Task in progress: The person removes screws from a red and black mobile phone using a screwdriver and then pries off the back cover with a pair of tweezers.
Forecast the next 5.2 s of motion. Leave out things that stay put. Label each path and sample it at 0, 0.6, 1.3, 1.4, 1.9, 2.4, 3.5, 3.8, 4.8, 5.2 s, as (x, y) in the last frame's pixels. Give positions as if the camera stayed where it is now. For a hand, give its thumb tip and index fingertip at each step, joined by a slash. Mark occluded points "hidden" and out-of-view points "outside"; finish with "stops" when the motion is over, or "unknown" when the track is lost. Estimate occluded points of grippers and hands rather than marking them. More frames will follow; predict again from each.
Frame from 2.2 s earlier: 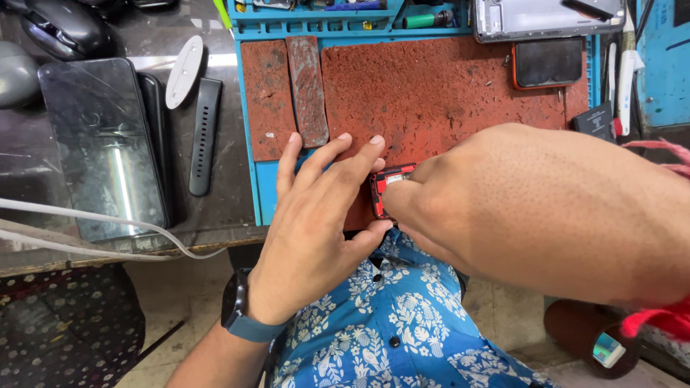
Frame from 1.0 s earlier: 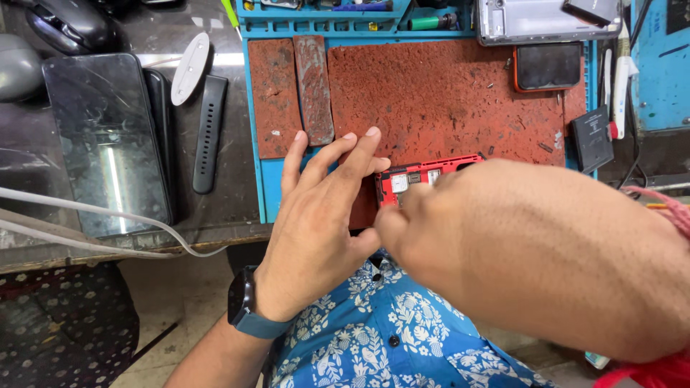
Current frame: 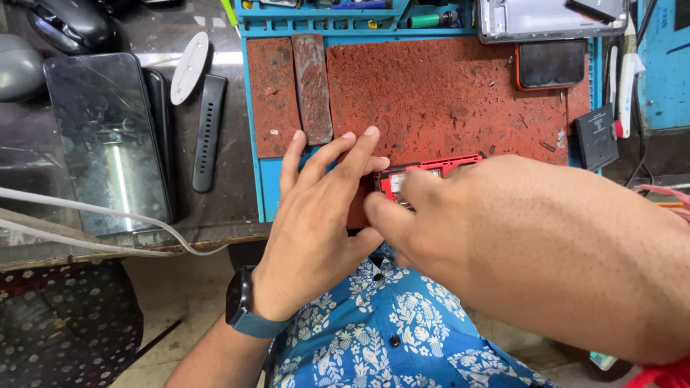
red and black keypad phone: (427, 175) (420, 187) (429, 172) (427, 156) (436, 149) (431, 179) (436, 184) (433, 180) stops
red precision screwdriver: hidden (423, 188) (479, 128) (479, 115) (497, 108) (485, 192) (504, 133) (514, 128) (511, 119) (515, 124)
left hand: (372, 220)/(371, 129) (393, 232)/(385, 143) (399, 197)/(354, 117) (383, 186)/(343, 113) (366, 179)/(356, 133) (399, 222)/(380, 146) (392, 217)/(385, 145) (392, 213)/(383, 143) (392, 215)/(389, 141) (392, 215)/(389, 145)
right hand: (477, 257)/(448, 214) (481, 224)/(463, 197) (460, 184)/(456, 154) (461, 176)/(456, 142) (470, 169)/(471, 136) (467, 200)/(468, 194) (466, 191)/(476, 147) (497, 155)/(489, 138) (521, 138)/(516, 121) (523, 138)/(531, 119)

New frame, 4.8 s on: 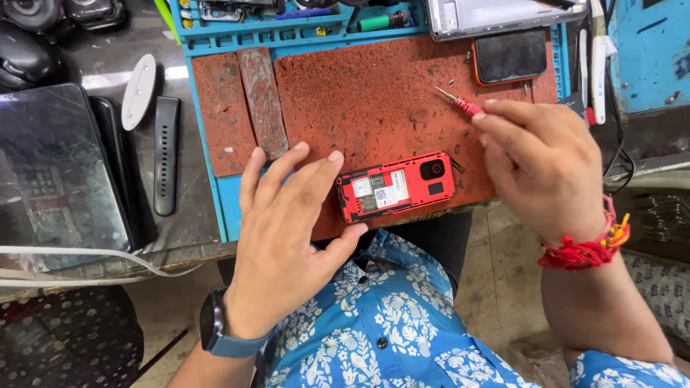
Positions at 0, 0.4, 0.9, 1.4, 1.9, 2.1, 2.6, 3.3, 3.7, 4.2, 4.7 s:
silver tweezers: (583, 71) (583, 71) (583, 71) (583, 71) (598, 76) (664, 64) (656, 113) (634, 258) (618, 246) (596, 225) (575, 207)
large black smartphone: (54, 176) (54, 176) (54, 176) (54, 176) (54, 176) (54, 176) (54, 176) (54, 176) (53, 164) (35, 174) (65, 163)
left hand: (356, 228)/(337, 156) (358, 228)/(338, 160) (359, 223)/(341, 158) (363, 223)/(346, 161) (366, 225)/(344, 154) (367, 226)/(346, 152) (466, 352)/(472, 249) (118, 149)/outside (121, 155)/outside (99, 171)/outside (135, 151)/outside
right hand: (489, 133)/(479, 118) (493, 133)/(496, 114) (521, 144)/(547, 120) (635, 97)/(653, 85) (599, 98)/(617, 72) (634, 105)/(653, 87) outside (637, 264)/(629, 252) (622, 255)/(613, 240) (591, 247)/(578, 231) (555, 224)/(552, 208)

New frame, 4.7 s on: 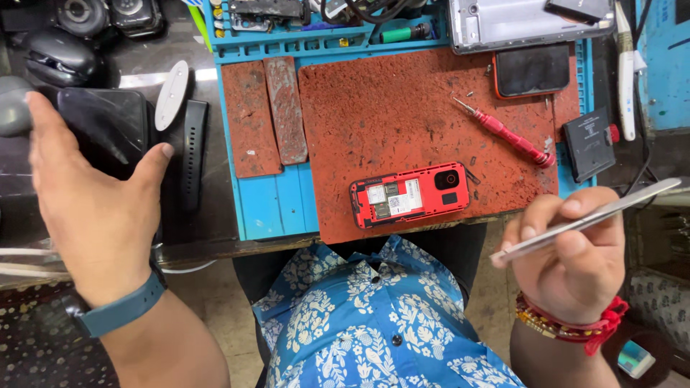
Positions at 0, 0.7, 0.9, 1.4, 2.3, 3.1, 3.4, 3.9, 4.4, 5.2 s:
red and black keypad phone: (410, 195) (413, 192) (413, 193) (416, 194) (419, 209) (402, 196) (404, 196) (395, 199) (355, 187) (291, 182)
silver tweezers: (588, 221) (552, 243) (548, 239) (597, 214) (630, 169) (544, 129) (504, 129) (504, 150) (492, 131) (510, 137)
left hand: (165, 151)/(21, 96) (430, 226)/(424, 133) (428, 224)/(420, 132) (420, 218)/(430, 153) (430, 240)/(415, 172) (366, 183)/(414, 187) (379, 190)/(415, 172) (406, 237)/(391, 167) (375, 226)/(332, 148) (317, 218)/(241, 148)
right hand: (569, 238)/(567, 222) (498, 225)/(527, 215) (489, 223)/(515, 214) (552, 215)/(571, 196) (618, 170)/(610, 176) (535, 143)/(536, 113) (515, 137)/(507, 104) (482, 160)/(487, 130) (503, 136)/(494, 120) (358, 238)/(415, 118)

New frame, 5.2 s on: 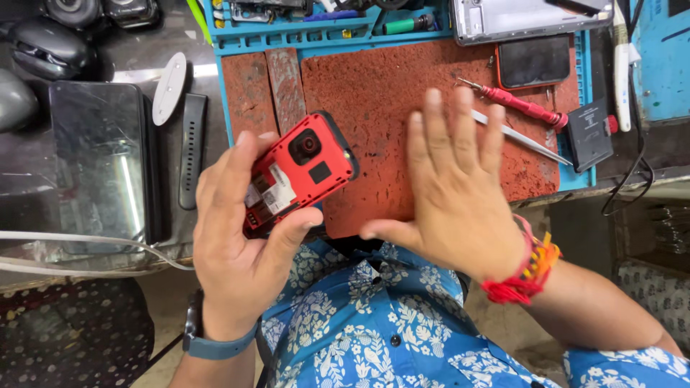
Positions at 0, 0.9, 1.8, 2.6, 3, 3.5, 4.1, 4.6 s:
red and black keypad phone: (291, 176) (283, 190) (400, 185) (403, 187) (400, 202) (400, 185) stops
left hand: (323, 213)/(244, 139) (315, 233)/(241, 153) (396, 218)/(405, 161) (394, 213)/(420, 184) (393, 218)/(423, 191) (408, 213)/(423, 163) (416, 210)/(426, 150) (414, 209)/(424, 152)
right hand: (361, 234)/(420, 110) (403, 62)/(369, 109) (448, 227)/(501, 186) (432, 203)/(483, 204) (428, 216)/(466, 225) (444, 209)/(459, 161) (446, 203)/(427, 165) (448, 200)/(428, 168)

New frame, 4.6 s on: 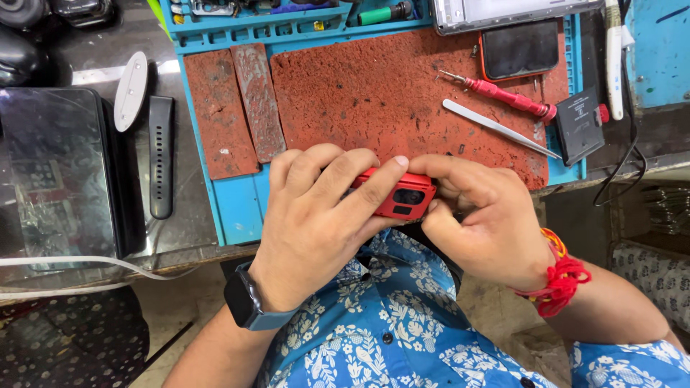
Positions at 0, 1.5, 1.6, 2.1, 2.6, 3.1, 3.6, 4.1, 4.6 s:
red and black keypad phone: (381, 192) (395, 213) (394, 214) (392, 211) (400, 205) (402, 183) (381, 181) (416, 202) (394, 213)
left hand: (395, 217)/(401, 160) (437, 270)/(414, 195) (435, 271)/(412, 199) (436, 255)/(401, 221) (417, 174)/(388, 204) (423, 175)/(402, 215) (413, 212)/(390, 119) (387, 216)/(397, 190) (378, 239)/(391, 216)
right hand: (433, 204)/(411, 171) (420, 233)/(487, 232) (417, 235)/(485, 231) (430, 230)/(482, 223) (422, 200)/(486, 188) (411, 194)/(475, 163) (437, 177)/(472, 157) (428, 227)/(510, 227) (402, 239)/(469, 258)

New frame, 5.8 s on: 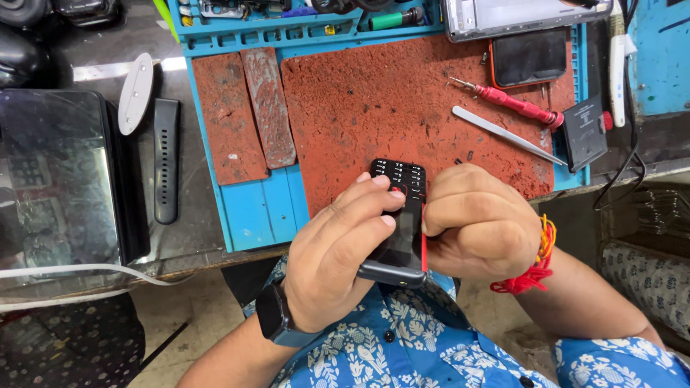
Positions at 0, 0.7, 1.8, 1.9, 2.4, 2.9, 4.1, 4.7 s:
red and black keypad phone: (396, 223) (392, 224) (387, 230) (382, 212) (400, 202) (390, 216) (399, 223) (397, 221)
left hand: (395, 242)/(388, 219) (394, 243)/(380, 226) (394, 251)/(363, 231) (388, 234)/(356, 187) (383, 213)/(356, 153) (390, 162)/(397, 140) (416, 178)/(388, 143) (408, 169)/(386, 138)
right hand: (401, 227)/(457, 232) (402, 210)/(453, 212) (407, 209)/(467, 207) (412, 207)/(459, 184) (426, 197)/(410, 195) (417, 195)/(479, 182) (425, 199)/(470, 202) (429, 241)/(444, 227)

